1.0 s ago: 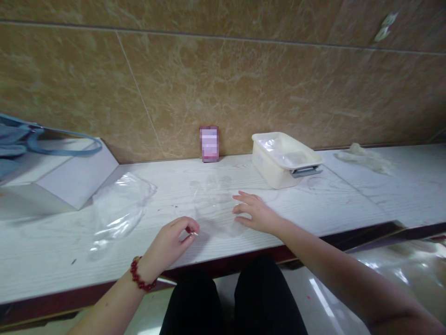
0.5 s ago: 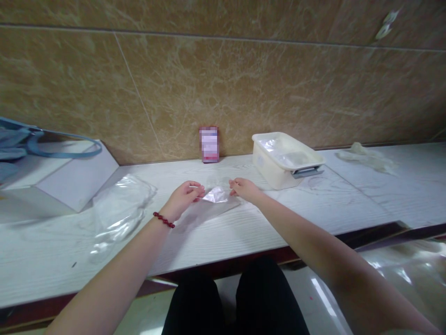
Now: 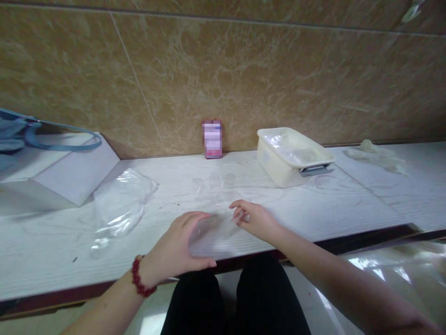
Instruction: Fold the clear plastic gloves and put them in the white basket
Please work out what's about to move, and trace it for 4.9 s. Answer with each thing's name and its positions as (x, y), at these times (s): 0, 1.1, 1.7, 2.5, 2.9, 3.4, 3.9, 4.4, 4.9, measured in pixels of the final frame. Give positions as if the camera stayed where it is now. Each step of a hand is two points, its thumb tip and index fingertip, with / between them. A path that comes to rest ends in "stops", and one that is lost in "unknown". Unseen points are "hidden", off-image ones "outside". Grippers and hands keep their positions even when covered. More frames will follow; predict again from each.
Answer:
clear plastic glove: (215, 212) (216, 184) (216, 186) (221, 184) (223, 185) (224, 185) (223, 183) (224, 185) (227, 165)
left hand: (210, 257)/(210, 217) (204, 180)/(193, 169) (204, 182)/(200, 173) (218, 193)/(216, 181) unknown
right hand: (236, 220)/(230, 210) (230, 174)/(233, 177) (232, 181)/(234, 174) (232, 184)/(234, 176) (239, 189)/(240, 191) (240, 192)/(233, 185) (241, 187)/(231, 183) (241, 184)/(232, 185) (237, 167)/(238, 153)

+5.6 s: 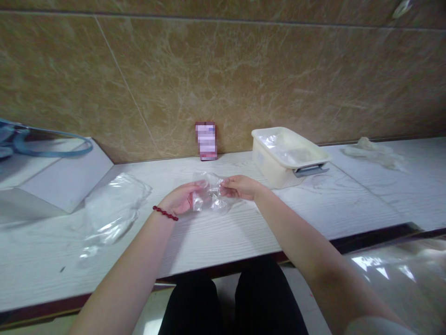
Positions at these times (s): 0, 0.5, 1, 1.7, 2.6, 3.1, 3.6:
clear plastic glove: (210, 193) (210, 192) (212, 190) (210, 182) (214, 185) (213, 185) (240, 147)
left hand: (203, 186)/(209, 183) (198, 185)/(201, 179) (200, 184)/(202, 184) (202, 190)/(198, 180) (206, 197)/(206, 180) (206, 197)/(205, 175) (207, 179)/(207, 171)
right hand: (221, 185)/(221, 187) (223, 182)/(223, 182) (225, 177)/(224, 173) (222, 181)/(224, 175) (229, 165)/(221, 175) (223, 176)/(225, 176) (251, 138)/(253, 138)

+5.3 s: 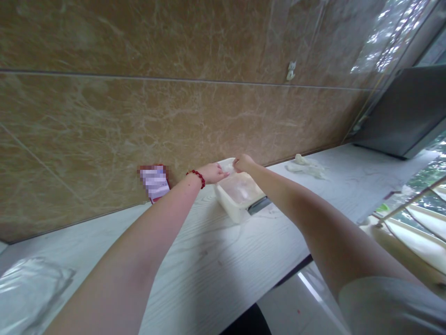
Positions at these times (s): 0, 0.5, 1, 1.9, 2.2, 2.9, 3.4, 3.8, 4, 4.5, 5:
clear plastic glove: (229, 168) (233, 176) (233, 174) (228, 178) stops
left hand: (229, 174)/(223, 178) (231, 183)/(227, 187) (228, 175)/(229, 178) (114, 281)/(125, 269) outside/(48, 319) outside outside outside outside outside outside

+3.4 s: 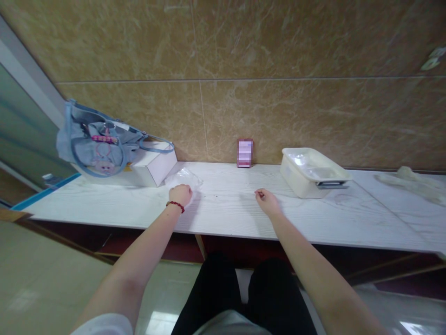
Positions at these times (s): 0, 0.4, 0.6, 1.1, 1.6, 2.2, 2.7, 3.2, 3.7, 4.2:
clear plastic glove: (184, 183) (186, 185) (185, 187) (184, 188) (182, 185) (179, 188) (179, 188) (164, 195) (163, 199) (155, 205)
left hand: (191, 190)/(189, 192) (189, 187)/(187, 189) (187, 183)/(183, 186) (182, 183)/(180, 183) (184, 182)/(184, 183) (177, 185)/(176, 186) (176, 185)/(173, 186) (144, 199)/(143, 201) (149, 193)/(149, 194) (134, 197)/(133, 199)
right hand: (258, 195)/(255, 194) (258, 195)/(255, 193) (258, 195)/(255, 193) (241, 192)/(239, 191) (187, 192)/(185, 185) (183, 188)/(183, 185) (186, 182)/(188, 180) (196, 186)/(197, 184) (185, 186)/(182, 187) (169, 203)/(171, 199)

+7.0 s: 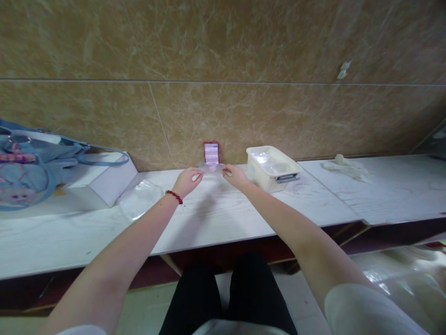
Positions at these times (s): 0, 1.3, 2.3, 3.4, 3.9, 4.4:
clear plastic glove: (211, 180) (207, 196) (209, 193) (211, 199) stops
left hand: (202, 175)/(204, 175) (186, 192)/(182, 187) (199, 185)/(196, 183) (201, 199)/(204, 194) (199, 204)/(201, 194) unknown
right hand: (224, 173)/(221, 171) (216, 198)/(214, 196) (204, 195)/(203, 186) (212, 193)/(208, 196) (217, 192)/(211, 195) (223, 192)/(215, 195)

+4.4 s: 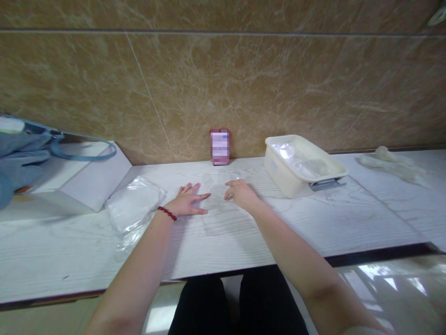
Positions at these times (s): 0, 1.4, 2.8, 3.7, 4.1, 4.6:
clear plastic glove: (222, 203) (229, 202) (233, 195) stops
right hand: (235, 196)/(225, 199) (250, 178)/(249, 179) (238, 190)/(237, 174) (245, 193)/(239, 188) stops

